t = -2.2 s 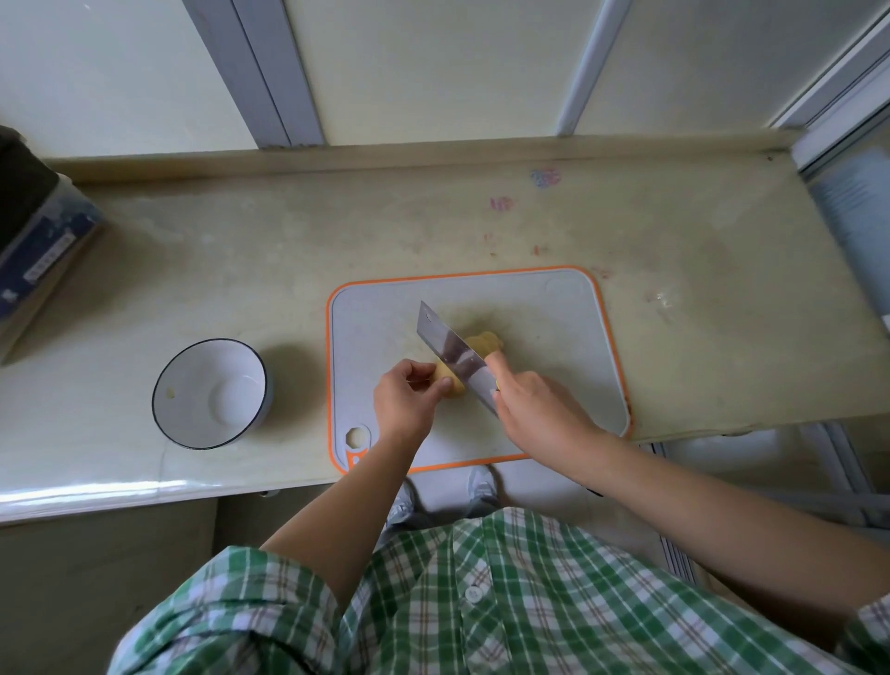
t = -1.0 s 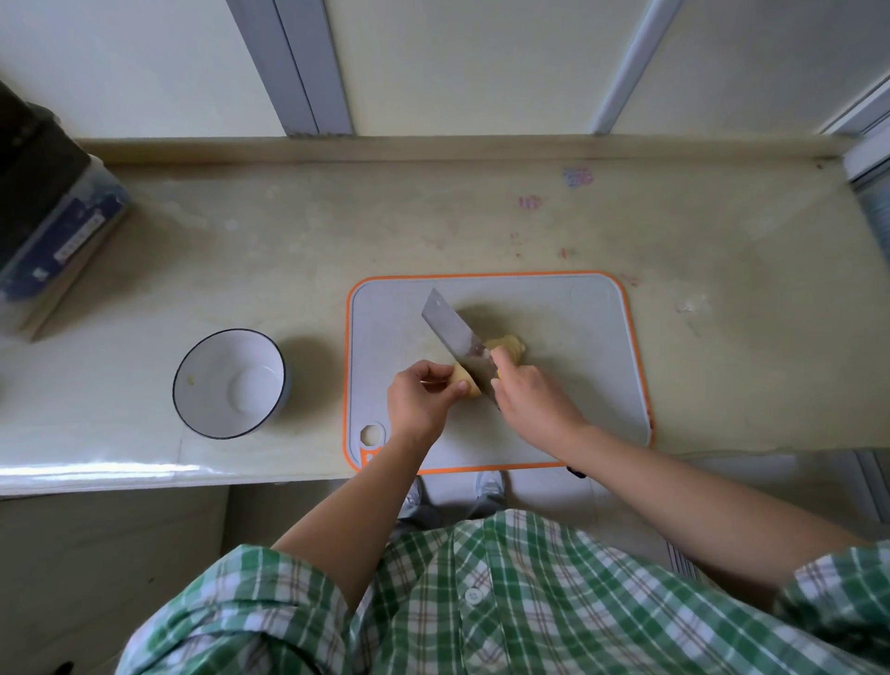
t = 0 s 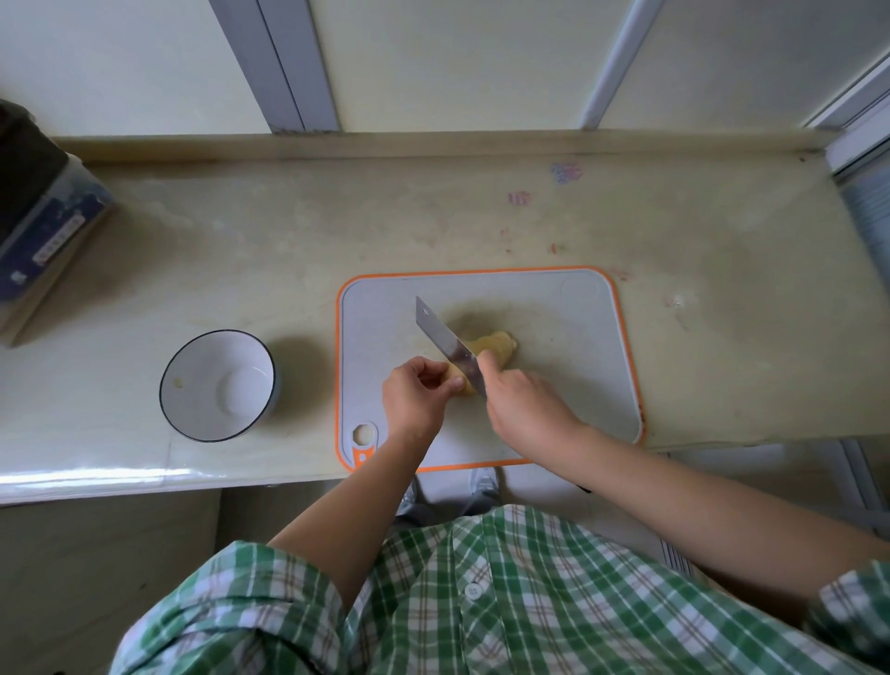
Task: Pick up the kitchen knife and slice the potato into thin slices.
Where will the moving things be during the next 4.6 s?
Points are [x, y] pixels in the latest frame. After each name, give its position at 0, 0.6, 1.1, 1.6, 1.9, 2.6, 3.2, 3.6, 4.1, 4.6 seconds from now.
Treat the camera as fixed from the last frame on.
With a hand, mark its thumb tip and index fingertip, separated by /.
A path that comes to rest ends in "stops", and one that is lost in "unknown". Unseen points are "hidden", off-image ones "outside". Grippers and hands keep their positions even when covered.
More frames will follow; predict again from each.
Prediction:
right hand: [499, 385]/[485, 362] [484, 380]/[482, 367] [513, 388]/[497, 354] [492, 382]/[479, 365] [485, 385]/[469, 366] [498, 390]/[482, 373] [487, 363]/[489, 345] [508, 382]/[500, 361] [509, 382]/[499, 363] [498, 386]/[487, 363]

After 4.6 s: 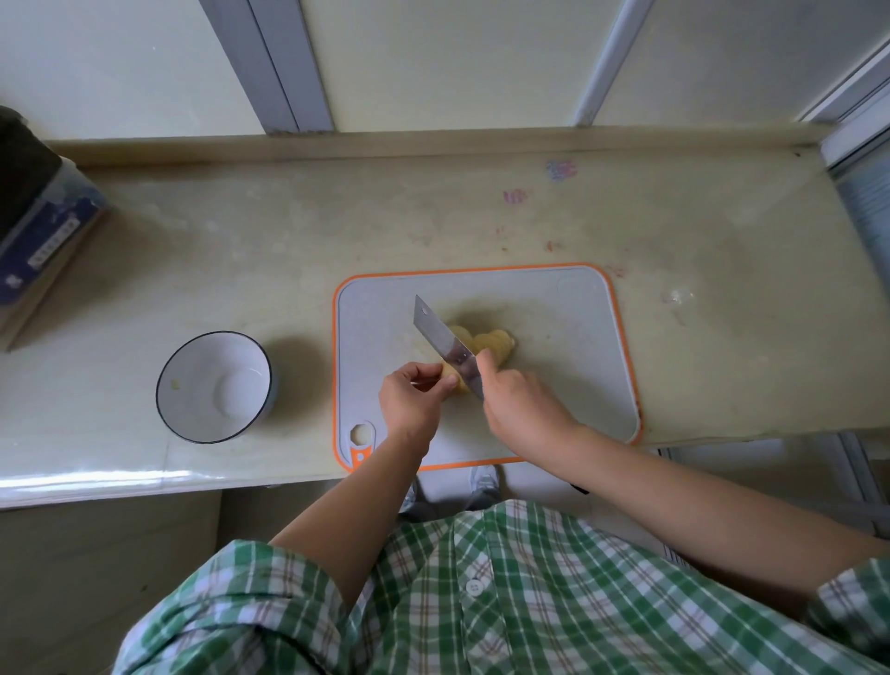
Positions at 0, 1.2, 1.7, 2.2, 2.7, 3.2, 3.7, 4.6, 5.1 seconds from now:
kitchen cleaver with black handle: [462, 360] [473, 356] [475, 359] [448, 352] [472, 350] [468, 352] [476, 345] [438, 366] [445, 371]
potato chunk: [452, 376] [454, 374] [452, 373] [452, 373] [455, 375] [437, 378] [439, 370] [422, 378] [421, 381]
left hand: [454, 378]/[444, 373] [455, 376]/[445, 372] [456, 375]/[444, 369] [458, 377]/[446, 370] [453, 378]/[454, 360] [421, 376]/[416, 386] [462, 377]/[428, 357] [425, 372]/[408, 374] [424, 376]/[410, 376]
right hand: [494, 384]/[483, 361] [498, 374]/[494, 348] [502, 382]/[496, 358] [478, 379]/[467, 362] [487, 369]/[490, 355] [484, 368]/[488, 352] [493, 366]/[496, 349] [458, 387]/[456, 374] [473, 391]/[467, 379]

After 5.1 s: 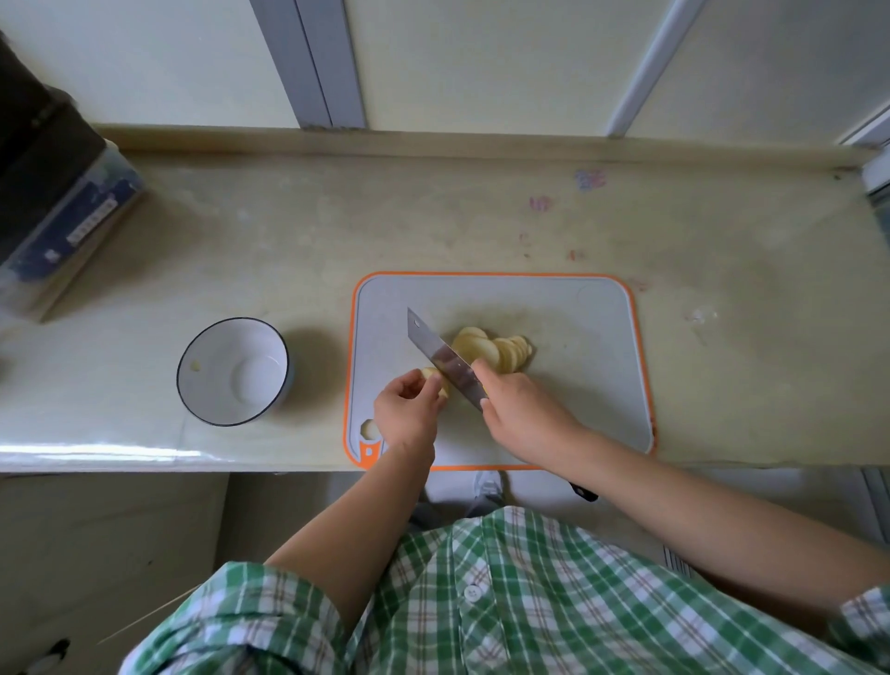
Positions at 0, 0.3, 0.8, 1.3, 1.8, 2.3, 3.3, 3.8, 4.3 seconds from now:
kitchen cleaver with black handle: [459, 373] [449, 368] [455, 361] [458, 370] [443, 364] [460, 369] [460, 360] [450, 365] [453, 360]
right hand: [486, 395]/[480, 382] [480, 391]/[470, 376] [472, 385]/[474, 376] [481, 393]/[481, 383] [461, 387]/[465, 377] [485, 392]/[484, 385] [477, 381]/[477, 369] [472, 390]/[470, 380] [470, 386]/[473, 374]

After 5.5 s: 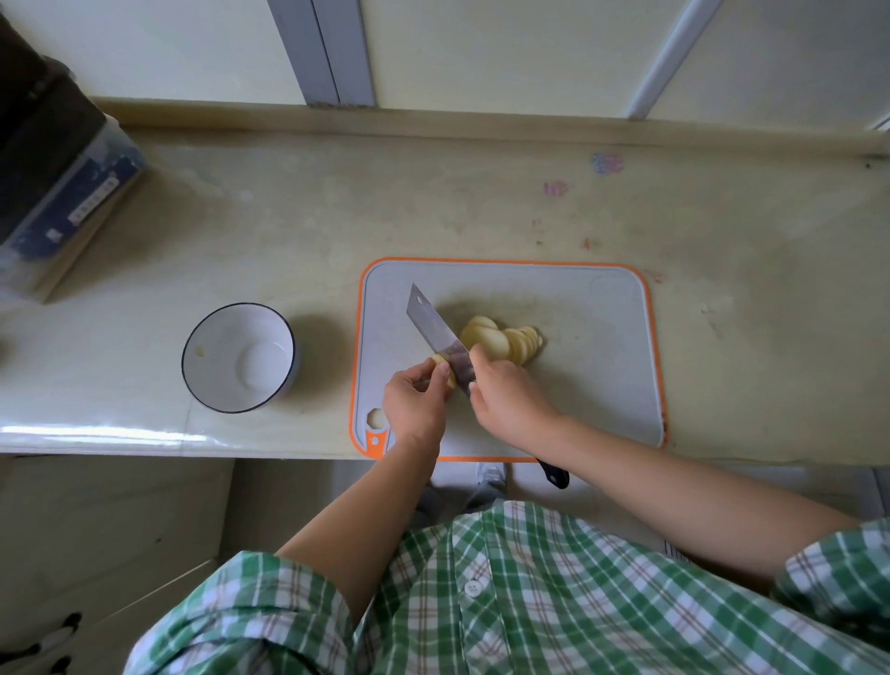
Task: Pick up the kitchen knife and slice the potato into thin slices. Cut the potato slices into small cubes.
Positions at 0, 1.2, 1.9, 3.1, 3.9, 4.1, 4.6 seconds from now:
kitchen cleaver with black handle: [453, 352] [542, 315] [589, 337] [567, 345] [583, 341] [602, 342] [610, 338]
potato chunk: [442, 370] [458, 363] [403, 317] stops
large stack of potato slices: [498, 342] [498, 342] [514, 341] [516, 329] [459, 289] [448, 296] [448, 296]
left hand: [447, 364]/[447, 360] [460, 376]/[461, 334] [502, 360]/[499, 300] [509, 358]/[496, 330] [468, 311]/[449, 278] [506, 333]/[514, 292] [504, 334]/[515, 325]
right hand: [472, 377]/[474, 366] [547, 333]/[563, 331] [588, 343]/[594, 334] [574, 356]/[579, 343] [586, 350]/[596, 333] [604, 349]/[618, 323] [612, 348]/[616, 339]

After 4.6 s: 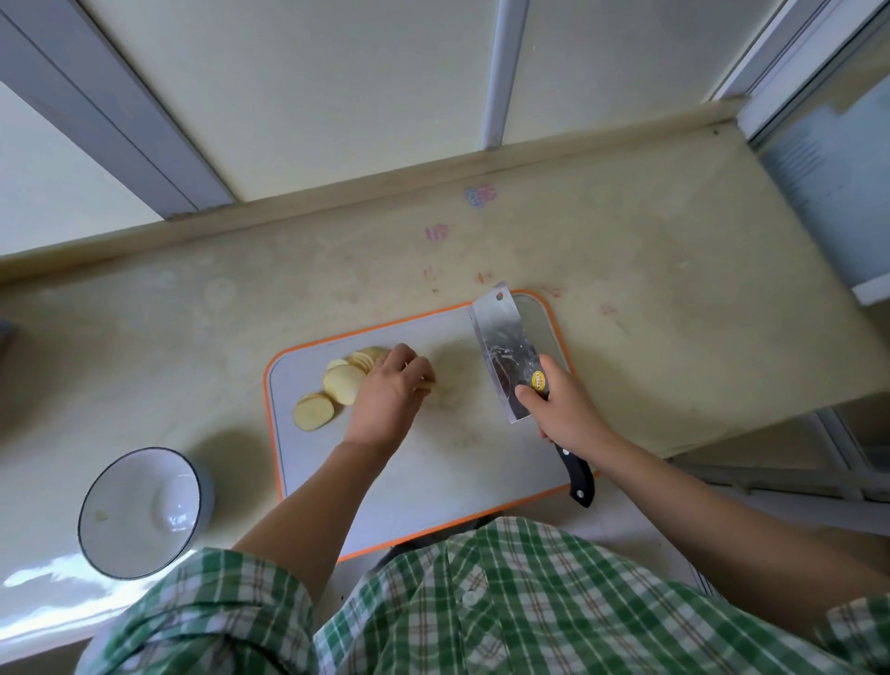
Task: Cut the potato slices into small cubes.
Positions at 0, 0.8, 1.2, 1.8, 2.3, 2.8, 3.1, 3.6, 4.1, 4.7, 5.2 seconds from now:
kitchen cleaver with black handle: [517, 373] [504, 385] [486, 386] [496, 386] [478, 396] [458, 427] [526, 397] [515, 408] [505, 418] [497, 413] [498, 412]
small stack of potato slices: [421, 381] [405, 408] [395, 412] [408, 410] [355, 401] [367, 422] [469, 411] stops
single thin potato slice: hidden hidden [409, 408] [421, 393] [421, 393] [386, 443] stops
left hand: [418, 396]/[425, 386] [405, 398]/[398, 395] [396, 424]/[387, 414] [417, 415]/[395, 395] [370, 403]/[342, 404] [388, 421]/[361, 421] [483, 420]/[465, 408] [476, 417]/[462, 400] [471, 424]/[463, 406] [469, 412]/[461, 410] [468, 411]/[460, 410]
right hand: [521, 383]/[525, 371] [512, 395]/[524, 392] [495, 397]/[505, 395] [506, 397]/[518, 394] [496, 412]/[496, 394] [479, 441]/[475, 418] [541, 413]/[539, 397] [537, 425]/[524, 399] [529, 436]/[520, 418] [513, 425]/[512, 410] [515, 424]/[511, 409]

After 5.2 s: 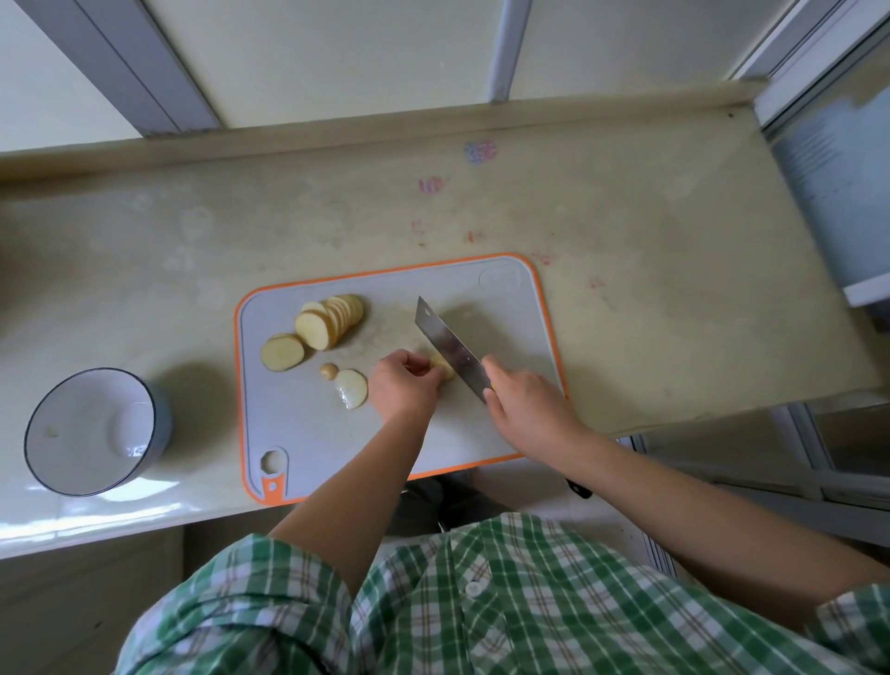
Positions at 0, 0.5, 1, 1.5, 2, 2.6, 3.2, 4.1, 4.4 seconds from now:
kitchen cleaver with black handle: [470, 370] [462, 367] [463, 357] [462, 367] [455, 364] [456, 367] [447, 364] [504, 345] [474, 355]
left hand: [442, 369]/[433, 367] [444, 368]/[434, 368] [444, 368]/[432, 368] [444, 369]/[433, 369] [444, 369]/[431, 369] [433, 372]/[431, 370] [432, 370]/[433, 375] [433, 371]/[431, 350] [437, 370]/[425, 347]
right hand: [486, 383]/[484, 369] [484, 384]/[477, 364] [477, 374]/[478, 361] [479, 384]/[476, 369] [472, 381]/[471, 368] [474, 382]/[472, 367] [467, 383]/[463, 365] [514, 353]/[532, 358] [487, 369]/[491, 360]

